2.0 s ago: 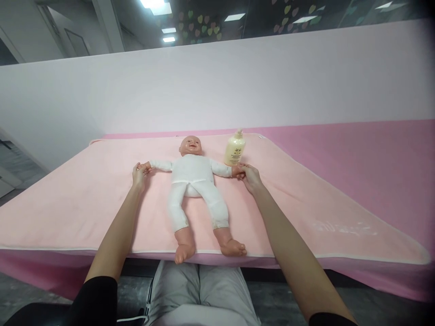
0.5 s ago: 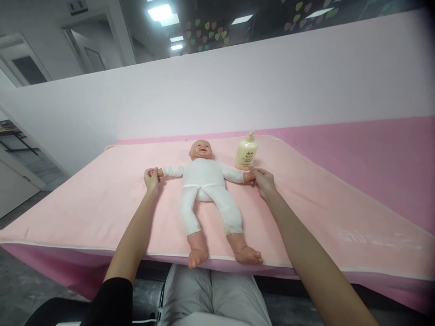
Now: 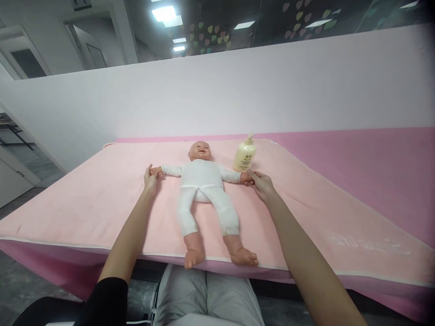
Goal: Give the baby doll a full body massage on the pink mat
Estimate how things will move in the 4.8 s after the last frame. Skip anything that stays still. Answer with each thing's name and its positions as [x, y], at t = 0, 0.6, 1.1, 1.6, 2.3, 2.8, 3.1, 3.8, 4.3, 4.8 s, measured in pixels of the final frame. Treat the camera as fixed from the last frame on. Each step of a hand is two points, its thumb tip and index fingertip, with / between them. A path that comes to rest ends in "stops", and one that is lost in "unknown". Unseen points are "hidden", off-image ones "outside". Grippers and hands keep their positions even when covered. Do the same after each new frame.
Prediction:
left hand: [159, 172]/[153, 164] [155, 170]/[153, 167] [153, 169]/[155, 169] [153, 170]/[151, 164] [154, 170]/[153, 165] [151, 168]/[155, 167] [151, 166]/[154, 165] [155, 167]/[156, 164] [151, 165]/[156, 164] [154, 168]/[156, 164]
right hand: [245, 170]/[248, 174] [244, 175]/[248, 172] [244, 168]/[247, 175] [242, 172]/[245, 169] [245, 171]/[250, 170] [255, 169]/[248, 170] [255, 170]/[248, 170] [250, 170]/[245, 168] [247, 169]/[243, 170] [253, 170]/[243, 168]

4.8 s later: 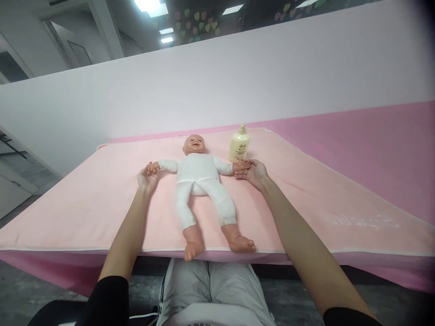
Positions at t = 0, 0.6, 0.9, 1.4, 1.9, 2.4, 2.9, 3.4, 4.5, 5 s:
left hand: [149, 167]/[150, 163] [146, 164]/[151, 164] [149, 166]/[151, 166] [150, 167]/[150, 168] [149, 166]/[151, 166] [145, 162]/[152, 165] [145, 163]/[152, 164] [156, 164]/[153, 165] stops
right hand: [247, 160]/[237, 159] [242, 158]/[238, 161] [244, 159]/[240, 161] [248, 161]/[243, 160] [246, 155]/[243, 160] [243, 156]/[241, 162] [242, 160]/[241, 163] [238, 159]/[240, 164] [236, 162]/[238, 166] [248, 153]/[238, 161]

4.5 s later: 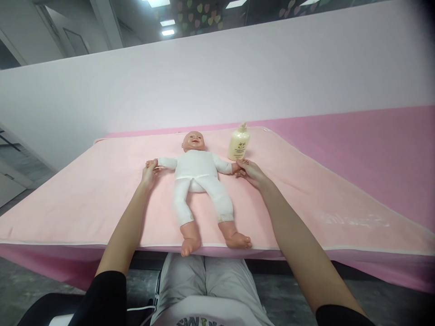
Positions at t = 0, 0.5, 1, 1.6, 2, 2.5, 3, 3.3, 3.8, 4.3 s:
left hand: [157, 159]/[155, 163] [154, 158]/[154, 162] [155, 159]/[154, 163] [156, 166]/[145, 158] [156, 165]/[146, 158] [145, 160]/[144, 157] [145, 159]/[148, 159] [146, 160]/[145, 159] [150, 160]/[146, 158] unknown
right hand: [235, 160]/[237, 163] [248, 151]/[237, 158] [238, 162]/[237, 157] [239, 163]/[241, 152] [238, 163]/[240, 152] [237, 160]/[238, 155] [241, 155]/[239, 158] [248, 151]/[242, 160] [237, 155]/[232, 165] [235, 164]/[233, 165]

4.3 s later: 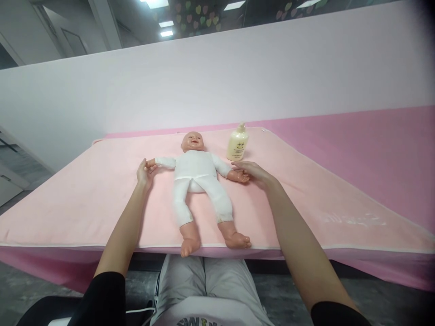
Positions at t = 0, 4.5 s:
baby doll with white cloth body: [195, 173] [231, 174]
right hand: [234, 165]/[232, 166] [273, 85]/[312, 66]

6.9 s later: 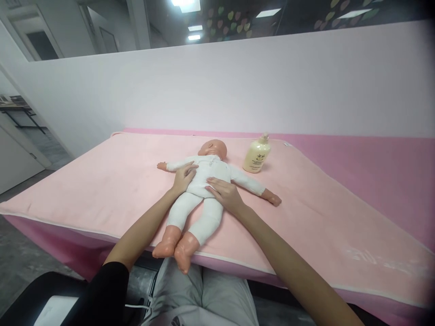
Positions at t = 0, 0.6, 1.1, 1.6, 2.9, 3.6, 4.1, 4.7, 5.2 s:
left hand: [196, 170]/[199, 166] [204, 181]/[203, 181] [205, 177]/[207, 171] unknown
right hand: [208, 187]/[203, 185] [215, 177]/[211, 175] [213, 178]/[212, 179] [214, 174]/[212, 176] [222, 167]/[218, 167] stops

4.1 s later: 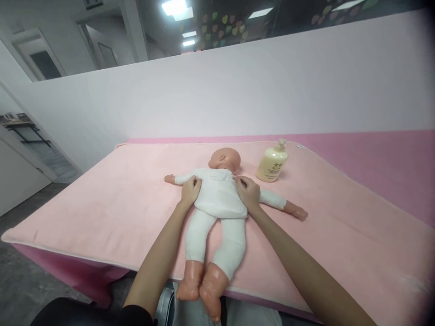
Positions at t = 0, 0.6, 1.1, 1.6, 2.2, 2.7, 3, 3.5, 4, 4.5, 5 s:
left hand: [200, 179]/[198, 185] [200, 180]/[200, 186] [194, 181]/[194, 182] [194, 182]/[195, 182] [191, 181]/[193, 180] [178, 180]/[180, 172] [178, 179]/[179, 173] [185, 180]/[181, 175] [184, 178]/[183, 178] [181, 178]/[181, 185] [188, 182]/[188, 178]

